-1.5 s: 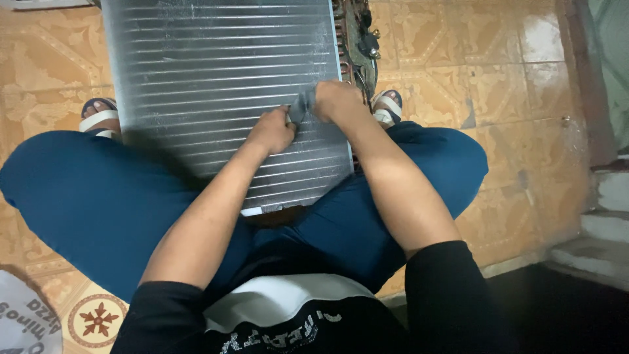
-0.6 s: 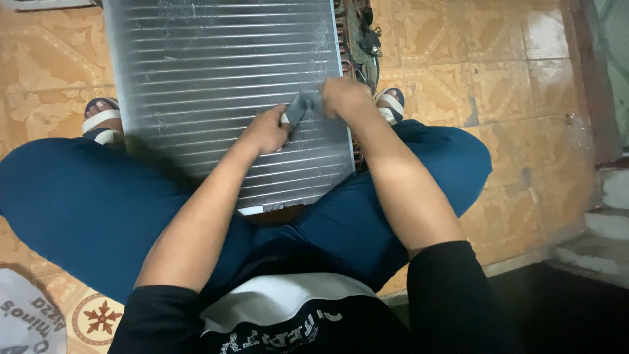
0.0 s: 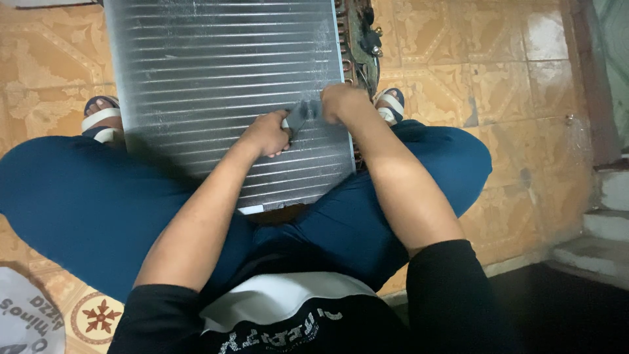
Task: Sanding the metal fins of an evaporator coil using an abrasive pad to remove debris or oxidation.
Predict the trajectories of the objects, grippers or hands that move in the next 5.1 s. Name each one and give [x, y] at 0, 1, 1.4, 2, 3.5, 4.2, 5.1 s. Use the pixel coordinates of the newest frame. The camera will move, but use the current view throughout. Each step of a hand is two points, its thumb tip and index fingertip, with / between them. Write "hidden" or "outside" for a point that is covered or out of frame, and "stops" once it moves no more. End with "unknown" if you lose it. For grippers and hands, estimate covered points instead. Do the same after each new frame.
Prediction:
left hand: [285, 131]/[288, 122] [294, 133]/[295, 126] stops

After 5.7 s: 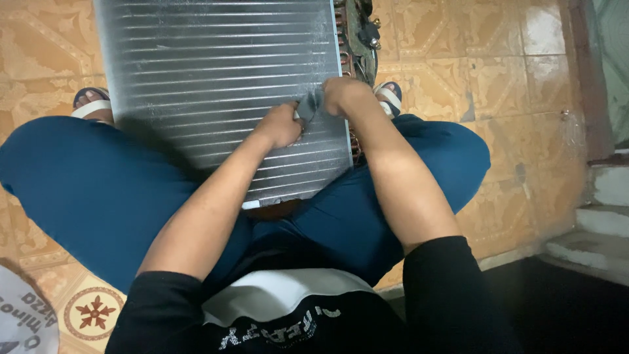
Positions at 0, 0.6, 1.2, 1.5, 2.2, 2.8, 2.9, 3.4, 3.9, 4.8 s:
gray abrasive pad: [310, 103] [309, 99] [311, 108] [310, 108] [308, 102] [308, 101] [311, 106] [308, 112] [310, 107] [329, 125]
left hand: [299, 121]/[299, 115] [296, 119]/[297, 109] [297, 127]/[297, 115] [297, 126]/[294, 114] [296, 122]/[296, 111] [289, 124]/[287, 111] [292, 121]/[288, 116] [278, 127]/[283, 113] [278, 127]/[285, 106] [274, 132]/[283, 126]
right hand: [338, 105]/[334, 104] [339, 104]/[338, 104] [339, 108]/[337, 109] [343, 109]/[341, 110] [337, 103]/[337, 104] [342, 111]/[339, 108] [342, 115]/[339, 111] [342, 119]/[338, 112] [339, 114]/[340, 108] [340, 145]/[344, 122]

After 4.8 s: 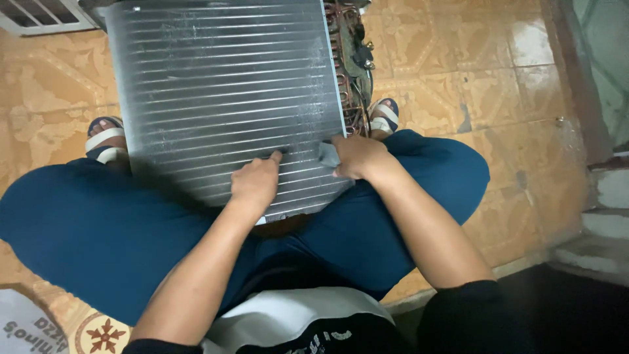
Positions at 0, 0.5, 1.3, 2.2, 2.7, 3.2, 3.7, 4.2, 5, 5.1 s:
gray abrasive pad: [323, 154] [313, 145] [309, 146] [307, 143] [306, 139] [306, 140] [309, 143] stops
left hand: [269, 166]/[278, 158] [278, 165]/[285, 153] [287, 176]/[281, 149] [286, 170]/[277, 146] [289, 166]/[278, 142] [289, 166]/[278, 141] [291, 170]/[282, 144] [294, 174]/[286, 147] stops
right hand: [335, 173]/[338, 150] [343, 160]/[349, 154] [346, 157]/[349, 149] [336, 162]/[344, 145] [332, 152]/[338, 136] [330, 155]/[336, 141] [339, 152]/[342, 146] [343, 152]/[343, 147] [338, 159]/[341, 148] [337, 160]/[341, 147]

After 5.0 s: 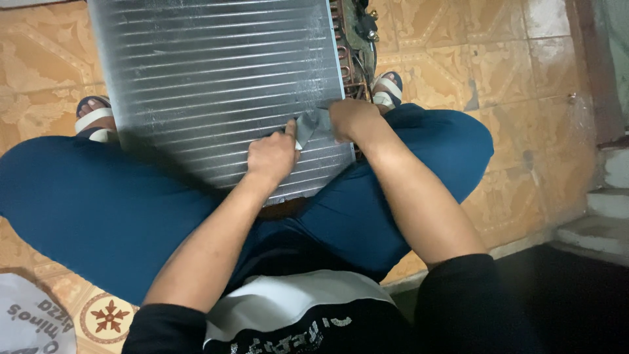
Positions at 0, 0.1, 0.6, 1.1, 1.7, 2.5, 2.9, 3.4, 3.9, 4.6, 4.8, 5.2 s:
left hand: [294, 154]/[288, 125] [295, 155]/[288, 126] [292, 154]/[290, 125] [291, 155]/[289, 126] [293, 153]/[292, 124] [289, 151]/[287, 120] [282, 147]/[280, 118] [281, 146]/[282, 121] [280, 146]/[283, 122] [288, 151]/[286, 122] [284, 148]/[282, 119] [275, 141]/[278, 116]
right hand: [341, 139]/[345, 127] [340, 140]/[344, 126] [338, 138]/[343, 126] [338, 141]/[344, 127] [338, 141]/[333, 114] [344, 137]/[341, 127] [336, 140]/[335, 111] [333, 143]/[329, 111] [333, 142]/[328, 110] [330, 142]/[323, 111] stops

